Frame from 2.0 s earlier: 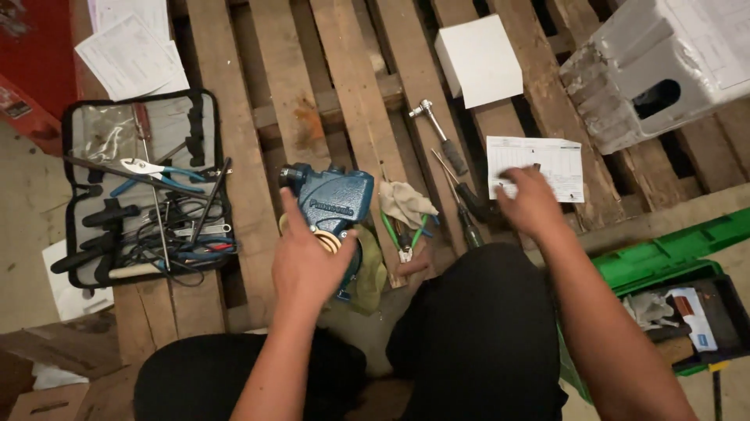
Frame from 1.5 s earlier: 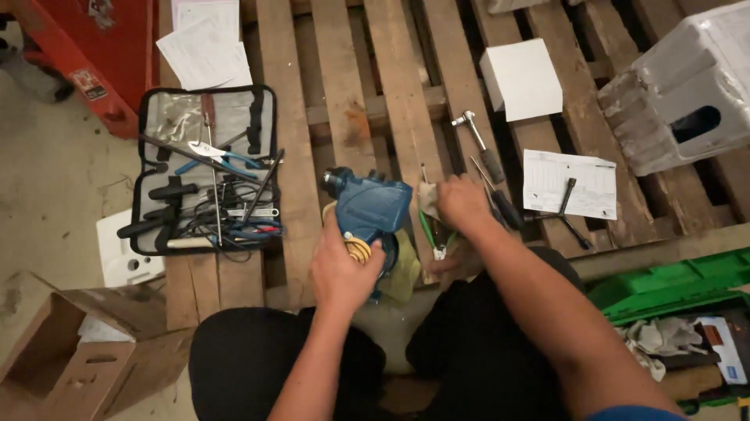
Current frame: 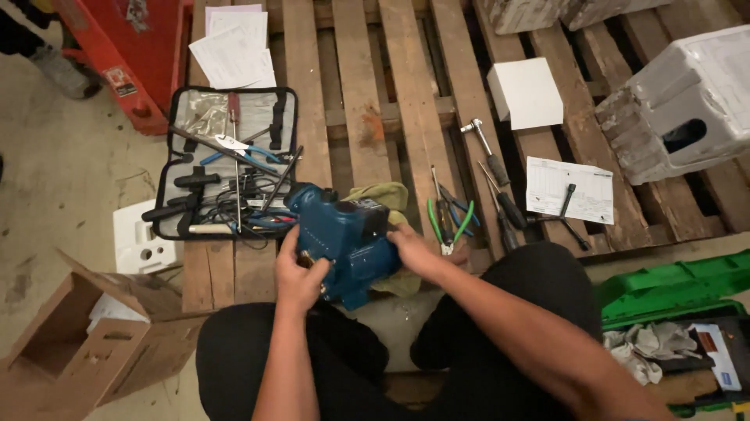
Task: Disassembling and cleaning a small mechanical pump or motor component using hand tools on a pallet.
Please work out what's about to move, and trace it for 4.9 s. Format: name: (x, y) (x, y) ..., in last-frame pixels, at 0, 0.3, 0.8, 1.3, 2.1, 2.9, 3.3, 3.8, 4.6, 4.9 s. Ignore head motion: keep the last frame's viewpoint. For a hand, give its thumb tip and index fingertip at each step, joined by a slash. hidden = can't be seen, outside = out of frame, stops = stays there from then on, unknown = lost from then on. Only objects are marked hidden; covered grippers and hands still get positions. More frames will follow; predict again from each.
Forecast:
blue water pump with black fan cover: (345, 243) (379, 238) (390, 218) (392, 219) (380, 220) (360, 234) (364, 229) (372, 232) (368, 246) (363, 233)
small beige rag: (397, 220) (440, 191) (451, 188) (436, 189) (419, 193) (379, 215) (430, 192) (496, 167) (443, 151) (429, 153)
left hand: (326, 263)/(309, 224) (318, 247)/(329, 234) (340, 204)/(362, 207) (369, 218)/(379, 233) (362, 226)/(357, 244) (327, 239)/(338, 220) (404, 258)/(355, 202) (404, 271)/(360, 208) (396, 282)/(355, 222) (399, 266)/(354, 212)
right hand: (384, 232)/(387, 228) (442, 185)/(437, 187) (436, 195)/(447, 179) (417, 200)/(433, 184) (406, 198)/(422, 184) (370, 220)/(381, 199) (418, 192)/(424, 203) (500, 161)/(496, 182) (438, 161)/(444, 149) (432, 174)/(439, 148)

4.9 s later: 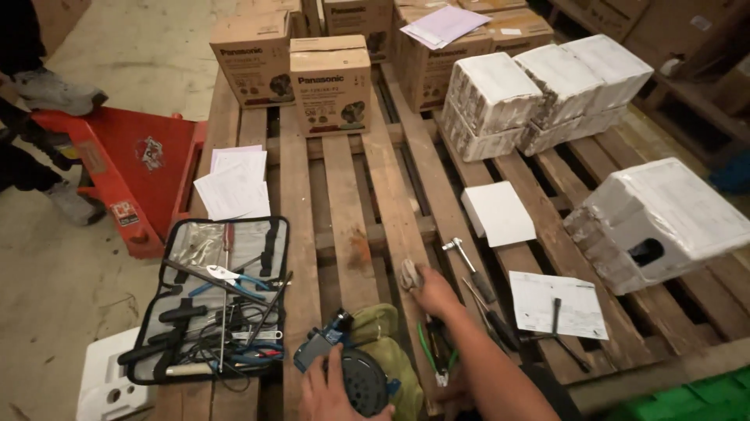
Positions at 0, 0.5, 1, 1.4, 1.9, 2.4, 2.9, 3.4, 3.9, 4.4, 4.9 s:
blue water pump with black fan cover: (348, 370) (349, 368) (358, 374) (353, 378) (359, 380) (353, 384) (358, 380) (358, 381) (348, 378) (346, 378) (342, 369)
black-handled screwdriver: (493, 319) (493, 319) (493, 319) (493, 319) (493, 319) (494, 323) (497, 329) (492, 338) (466, 387) (455, 388) (456, 380)
left hand: (390, 407)/(337, 346) (391, 403)/(336, 343) (398, 419)/(354, 347) outside/(342, 352) (389, 406)/(350, 348) (378, 388)/(348, 349) (348, 360)/(352, 350) (389, 401)/(365, 351) (384, 405)/(383, 384) (387, 397)/(383, 392) (393, 394)/(386, 381)
right hand: (415, 293)/(418, 266) (431, 303)/(430, 276) (412, 300)/(415, 276) (439, 292)/(438, 283) (523, 341)/(524, 338) (502, 330)/(508, 322) (502, 330)/(510, 324) (494, 350)/(497, 335) (476, 392)/(477, 374) (466, 391)/(466, 369) (480, 345)/(485, 378)

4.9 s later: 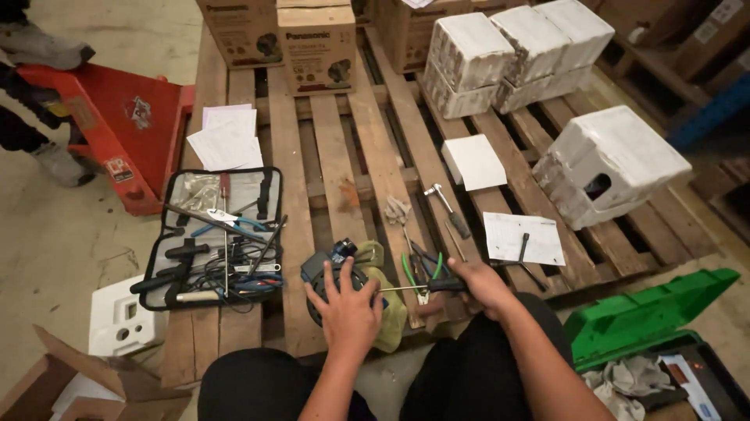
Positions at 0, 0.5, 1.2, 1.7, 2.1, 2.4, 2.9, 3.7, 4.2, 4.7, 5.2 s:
black-handled screwdriver: (434, 285) (434, 280) (433, 283) (433, 289) (432, 284) (432, 282) (426, 282) (425, 284) (435, 292) (382, 396) (367, 393)
left hand: (380, 299)/(374, 290) (381, 297)/(374, 289) (381, 299)/(378, 292) (380, 299)/(375, 292) (379, 303)/(373, 286) (380, 308)/(349, 261) (370, 311)/(329, 263) (367, 319)/(326, 261) (367, 314)/(333, 269) (333, 296)/(319, 278) (328, 321)/(322, 274)
right hand: (456, 260)/(459, 287) (452, 274)/(451, 271) (452, 266)/(452, 273) (454, 270)/(453, 292) (453, 281)/(456, 270) (459, 264)/(459, 272) (449, 278)/(446, 266) (449, 273)/(446, 270) (463, 293)/(449, 305) (393, 420)/(382, 403) (375, 412)/(364, 405)

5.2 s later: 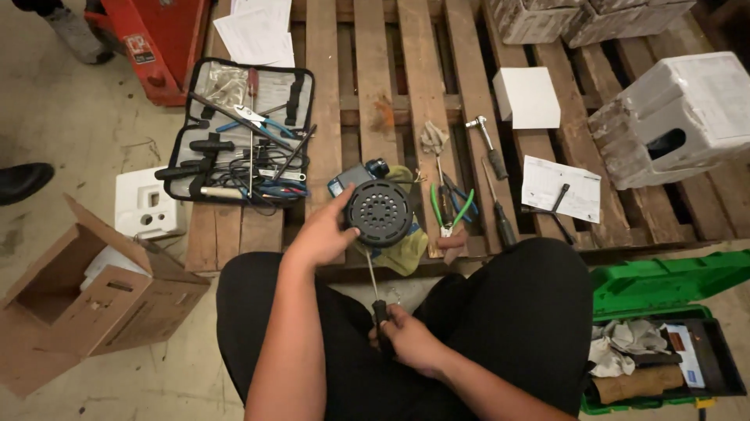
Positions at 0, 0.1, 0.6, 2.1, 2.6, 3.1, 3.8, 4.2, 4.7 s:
black-handled screwdriver: (380, 308) (376, 307) (360, 307) (358, 308) (359, 307) (366, 308) (361, 310) stops
left hand: (351, 236)/(350, 187) (350, 236)/(349, 187) (364, 233)/(353, 190) (364, 233)/(349, 226) (363, 232)/(359, 227) (365, 234)/(360, 226) (370, 235)/(363, 228) (368, 237)/(363, 230) (374, 270)/(362, 264)
right hand: (385, 325)/(374, 318) (381, 326)/(370, 317) (364, 323)/(351, 318) (354, 330)/(349, 321) (359, 326)/(353, 320) (366, 326)/(359, 320) (357, 325)/(354, 323) (353, 321)/(356, 323) (348, 317)/(359, 319)

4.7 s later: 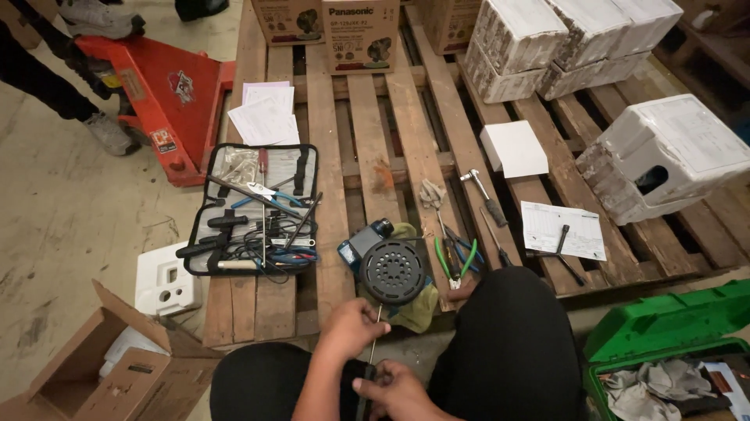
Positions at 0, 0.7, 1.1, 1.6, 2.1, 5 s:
black-handled screwdriver: (369, 370) (368, 369) (370, 370) (369, 368) (360, 370) (303, 345)
left hand: (383, 330)/(371, 325) (379, 322)/(376, 325) (381, 319)/(376, 324) (377, 321)/(368, 324) (404, 316)/(396, 248) (298, 363)/(292, 344)
right hand: (361, 382)/(372, 383) (360, 375)/(367, 381) (365, 384)/(364, 380) (364, 381)/(365, 381) (355, 379)/(353, 374) (359, 277)/(348, 251)

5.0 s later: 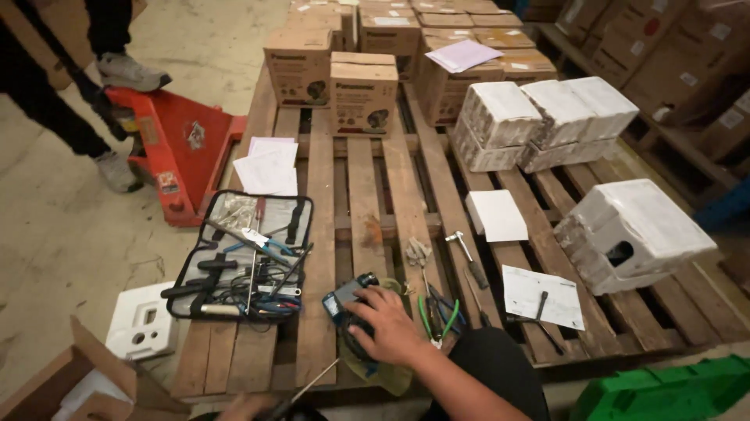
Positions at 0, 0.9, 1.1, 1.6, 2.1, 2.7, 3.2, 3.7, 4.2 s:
black-handled screwdriver: (288, 405) (296, 297) (299, 289) (293, 289) (298, 291) (322, 275) (325, 270) (327, 267) (329, 265)
left hand: outside/(277, 403) (297, 304)/(286, 287) (305, 297)/(299, 282) (301, 298)/(291, 288) (307, 298)/(297, 288) (327, 284)/(317, 273) (330, 280)/(321, 268) (332, 284)/(321, 265) (339, 291)/(322, 265)
right hand: (354, 331)/(344, 305) (332, 307)/(328, 302) (331, 309)/(328, 306) (350, 302)/(341, 309) (362, 296)/(357, 300) (344, 302)/(343, 300) (342, 304)/(344, 303) (342, 301)/(348, 302) (345, 298)/(349, 301)

